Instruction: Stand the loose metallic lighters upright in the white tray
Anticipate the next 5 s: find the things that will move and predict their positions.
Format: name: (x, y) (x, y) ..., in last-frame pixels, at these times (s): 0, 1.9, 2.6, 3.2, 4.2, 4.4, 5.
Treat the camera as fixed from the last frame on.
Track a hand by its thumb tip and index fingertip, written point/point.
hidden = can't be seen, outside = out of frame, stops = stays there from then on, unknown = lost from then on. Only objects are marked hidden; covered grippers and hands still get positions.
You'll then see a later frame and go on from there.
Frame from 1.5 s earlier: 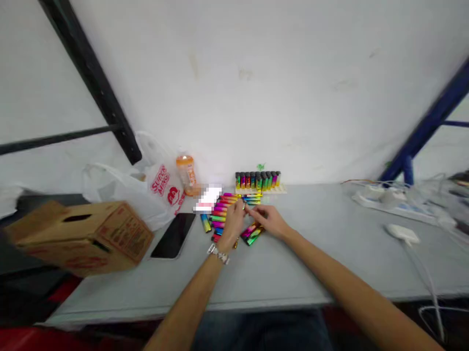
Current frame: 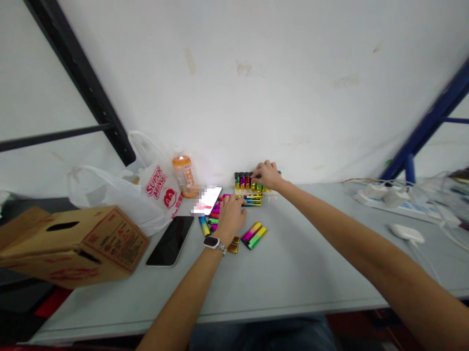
blue-gold metallic lighter: hidden (252, 202) (248, 206) (250, 199) (252, 186) (248, 184) hidden
pile of metallic lighters: (234, 220) (234, 220) (234, 220) (234, 220) (234, 220) (234, 220) (232, 230)
left hand: (244, 209)/(246, 205) (252, 197)/(257, 209) (244, 193)/(250, 214) (242, 197)/(249, 201) (243, 210)/(245, 209) (245, 209)/(244, 207) (243, 241)/(224, 219)
right hand: (253, 179)/(253, 179) (261, 202)/(258, 208) (259, 203)/(256, 212) (250, 196)/(251, 194) (248, 182)/(245, 178) (247, 189)/(244, 177) (219, 215)/(217, 205)

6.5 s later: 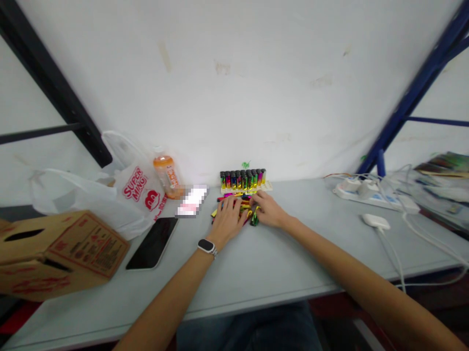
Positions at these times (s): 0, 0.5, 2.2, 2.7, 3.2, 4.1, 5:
green-gold metallic lighter: hidden (253, 214) (228, 208) (229, 211) (230, 182) stops
left hand: (246, 211)/(243, 203) (239, 206)/(239, 204) (227, 197)/(230, 212) (226, 194)/(241, 209) (226, 211)/(226, 212) (230, 216)/(231, 217) (226, 203)/(227, 211)
right hand: (258, 209)/(250, 206) (254, 218)/(250, 216) (234, 208)/(235, 215) (235, 206)/(235, 203) (232, 182)/(229, 180) (230, 182)/(226, 179) (244, 204)/(242, 203)

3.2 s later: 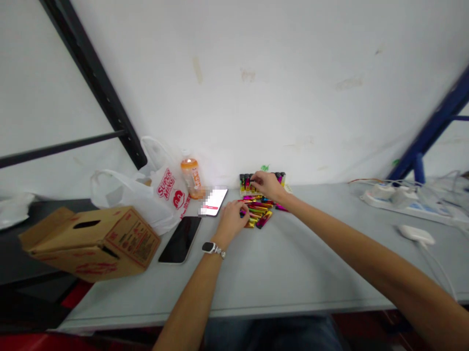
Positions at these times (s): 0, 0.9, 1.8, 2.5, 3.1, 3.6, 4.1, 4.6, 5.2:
pink-gold metallic lighter: hidden hidden (263, 200) (251, 206) (249, 210) (248, 210) (249, 210) (250, 202) (242, 186)
left hand: (247, 212)/(247, 213) (251, 217)/(252, 219) (247, 205)/(247, 213) (256, 201)/(257, 204) (246, 200)/(250, 215) (243, 194)/(252, 214) (243, 195)/(251, 213) (241, 197)/(246, 200) (238, 209)/(240, 204)
right hand: (252, 184)/(250, 182) (250, 184)/(246, 181) (264, 207)/(262, 205) (252, 213)/(250, 213) (257, 209)/(261, 222) (256, 210)/(260, 223) (255, 211)/(256, 218) (250, 201)/(251, 199) (244, 185)/(241, 185)

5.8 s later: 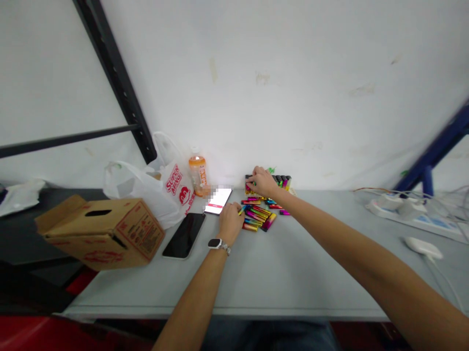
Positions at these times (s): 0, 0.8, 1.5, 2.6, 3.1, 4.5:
blue-gold metallic lighter: (240, 211) (253, 200) (275, 208) (275, 204) (270, 188) (266, 186)
left hand: (242, 212)/(241, 210) (253, 202)/(253, 201) (264, 207)/(260, 219) (270, 216)/(266, 214) (264, 219)/(262, 220) (252, 215)/(254, 218)
right hand: (248, 184)/(246, 183) (260, 196)/(260, 195) (266, 204)/(270, 218) (268, 202)/(268, 206) (267, 188)/(266, 186) (260, 208)/(262, 206)

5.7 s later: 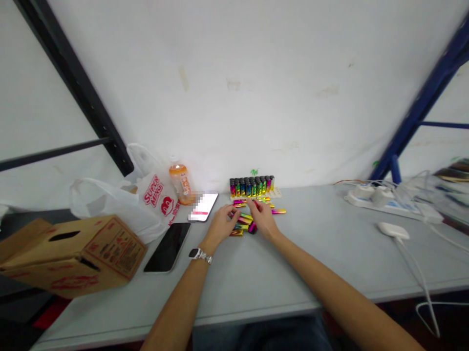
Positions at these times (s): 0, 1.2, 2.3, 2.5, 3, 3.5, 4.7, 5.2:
red-gold metallic lighter: (256, 207) (257, 209) (243, 189) (243, 189) hidden hidden (243, 189) (243, 189)
red-gold metallic lighter: hidden hidden (235, 207) (235, 207) (239, 203) (238, 197) (259, 208) (257, 206)
left hand: (240, 211)/(239, 217) (244, 216)/(243, 220) (244, 222)/(244, 223) (244, 221)/(243, 223) (240, 219)/(241, 221) (239, 219)/(239, 222) (244, 217)/(242, 223) (243, 216)/(242, 222)
right hand: (247, 200)/(253, 212) (249, 202)/(252, 210) (243, 189)/(242, 190) (243, 187)/(242, 188) (240, 206)/(238, 202) (239, 202)/(240, 201) (259, 194)/(254, 213) (253, 200)/(257, 211)

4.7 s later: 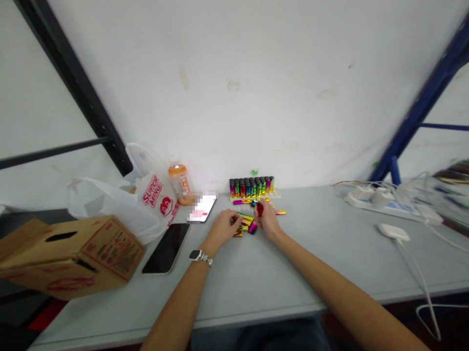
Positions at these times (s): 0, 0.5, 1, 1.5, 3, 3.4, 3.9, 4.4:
red-gold metallic lighter: (259, 209) (257, 207) (258, 205) (238, 190) stops
magenta metallic lighter: (240, 203) (240, 203) (240, 203) (240, 203) (238, 203) (241, 197) (264, 207) (258, 211)
left hand: (243, 217)/(242, 224) (243, 217)/(242, 223) (243, 219)/(242, 223) (241, 221)/(240, 222) (240, 222)/(240, 223) (239, 218)/(239, 221) (243, 210)/(244, 215) (256, 206)/(256, 211)
right hand: (259, 195)/(254, 214) (253, 201)/(257, 212) (252, 201)/(251, 206) (240, 192)/(238, 189) (246, 205)/(244, 203) (242, 205)/(243, 202) (261, 199)/(261, 212) unknown

